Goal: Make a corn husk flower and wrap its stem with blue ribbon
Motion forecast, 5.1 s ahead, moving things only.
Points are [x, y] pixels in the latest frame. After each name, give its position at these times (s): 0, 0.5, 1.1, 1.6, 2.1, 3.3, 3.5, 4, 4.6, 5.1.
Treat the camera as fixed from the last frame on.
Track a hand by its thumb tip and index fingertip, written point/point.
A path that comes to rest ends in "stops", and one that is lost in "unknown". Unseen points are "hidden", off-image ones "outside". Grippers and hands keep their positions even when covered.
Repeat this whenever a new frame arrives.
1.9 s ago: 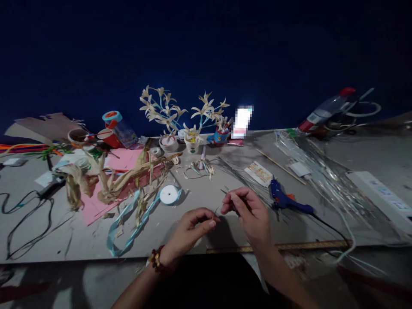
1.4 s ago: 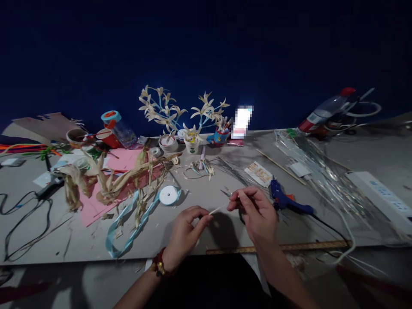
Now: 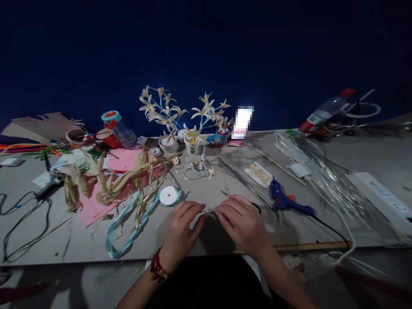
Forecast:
thin corn husk strip: [209, 211] [208, 210] [205, 212] [207, 211] [205, 217] [208, 216] [207, 215] [206, 215] [206, 218] [206, 221]
left hand: [204, 215]/[207, 208] [199, 209]/[203, 207] [195, 214]/[203, 213] [197, 214]/[206, 210] [201, 212]/[199, 213] [202, 210]/[202, 212] [201, 211]/[203, 212] [200, 209]/[202, 213] [203, 211]/[206, 215] [201, 210]/[202, 213]
right hand: [220, 211]/[214, 215] [217, 216]/[214, 218] [213, 215]/[210, 210] [214, 218]/[206, 218] [209, 222]/[205, 223] [214, 211]/[216, 213] [213, 214]/[210, 218] [214, 217]/[208, 222] [213, 218]/[209, 223] [212, 220]/[207, 224]

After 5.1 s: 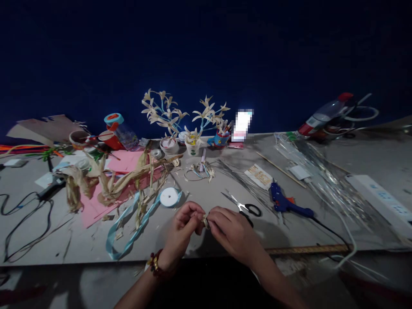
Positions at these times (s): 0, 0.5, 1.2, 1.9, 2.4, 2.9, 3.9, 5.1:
thin corn husk strip: [205, 221] [207, 222] [206, 217] [209, 219] [211, 218] [213, 218] [209, 221] [209, 224]
left hand: [201, 211]/[202, 214] [205, 216]/[205, 219] [204, 215]/[206, 215] [212, 222]/[207, 220] [206, 223]/[207, 223] [205, 221]/[209, 220] [203, 219]/[204, 223] [209, 225]/[210, 226]
right hand: [212, 221]/[206, 225] [209, 220]/[207, 217] [209, 213]/[209, 216] [212, 212]/[212, 215] [220, 209]/[221, 212] [224, 208]/[224, 211] [212, 221]/[210, 223] [215, 225]/[212, 231]

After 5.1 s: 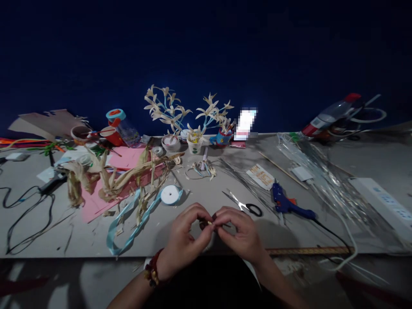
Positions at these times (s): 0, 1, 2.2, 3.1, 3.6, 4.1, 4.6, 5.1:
left hand: [211, 224]/[212, 225] [206, 222]/[209, 221] [209, 224]/[216, 218] [208, 222]/[214, 222] [207, 221]/[210, 216] [207, 222]/[208, 227] [206, 219]/[209, 221] [209, 224]/[210, 228]
right hand: [217, 224]/[214, 230] [217, 222]/[219, 226] [216, 219]/[215, 223] [217, 219]/[216, 224] [220, 217]/[219, 222] [221, 219]/[221, 226] [223, 219]/[222, 224] [219, 225]/[218, 231]

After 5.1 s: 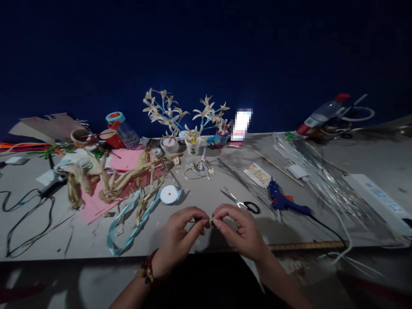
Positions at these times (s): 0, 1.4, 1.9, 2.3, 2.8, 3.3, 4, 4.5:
thin corn husk strip: [210, 221] [209, 221] [211, 223] [214, 219] [210, 229] [209, 232] [213, 233] [210, 240]
left hand: [206, 220]/[208, 224] [206, 219]/[210, 224] [208, 223]/[210, 225] [212, 218]/[216, 220] [213, 218]/[211, 218] [216, 224]/[212, 225] [216, 228]/[214, 231] [217, 226]/[214, 229]
right hand: [216, 220]/[216, 226] [210, 223]/[214, 229] [210, 225]/[214, 222] [216, 219]/[218, 214] [215, 221]/[211, 217] [213, 225]/[217, 226] [214, 229]/[218, 229] [217, 230]/[216, 228]

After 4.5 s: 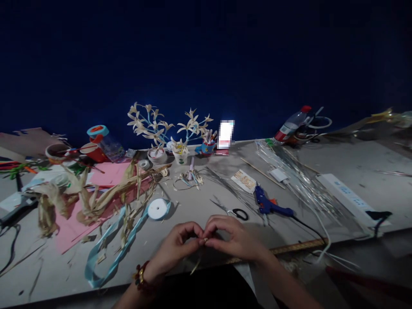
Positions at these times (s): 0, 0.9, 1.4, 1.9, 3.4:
thin corn husk strip: [199, 256] [195, 242] stops
left hand: [206, 239]/[203, 242] [202, 225]/[199, 226] [201, 226]/[198, 227] [200, 226]/[197, 225] [198, 224]/[195, 225]
right hand: [205, 243]/[205, 241] [221, 178]/[221, 178] [220, 176]/[220, 174] [223, 169]/[223, 165] [224, 169]/[224, 166]

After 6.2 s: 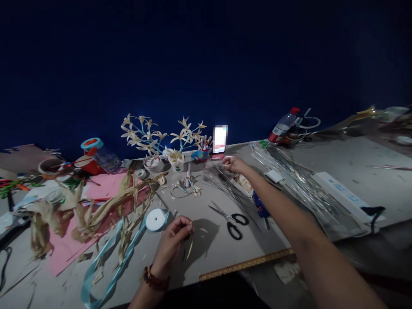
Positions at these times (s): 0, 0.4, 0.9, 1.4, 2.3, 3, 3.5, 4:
thin metal wire: [227, 167] [228, 163] [217, 208] [211, 217] [209, 217] [210, 219] [211, 202] [216, 190]
thin metal wire: hidden hidden hidden hidden hidden [222, 190] [223, 181] [229, 179]
left hand: [192, 225]/[190, 227] [185, 223]/[189, 224] [197, 217]/[201, 216] [207, 227]/[205, 231] [211, 215]/[208, 223] [210, 215]/[207, 219] [214, 200]/[209, 201] [217, 186]/[216, 186]
right hand: [219, 165]/[219, 161] [235, 157]/[235, 156] [221, 199]/[223, 201] [218, 202]/[220, 205] [209, 213]/[213, 215] [220, 197]/[222, 201] [224, 188]/[223, 187] [228, 174]/[231, 175]

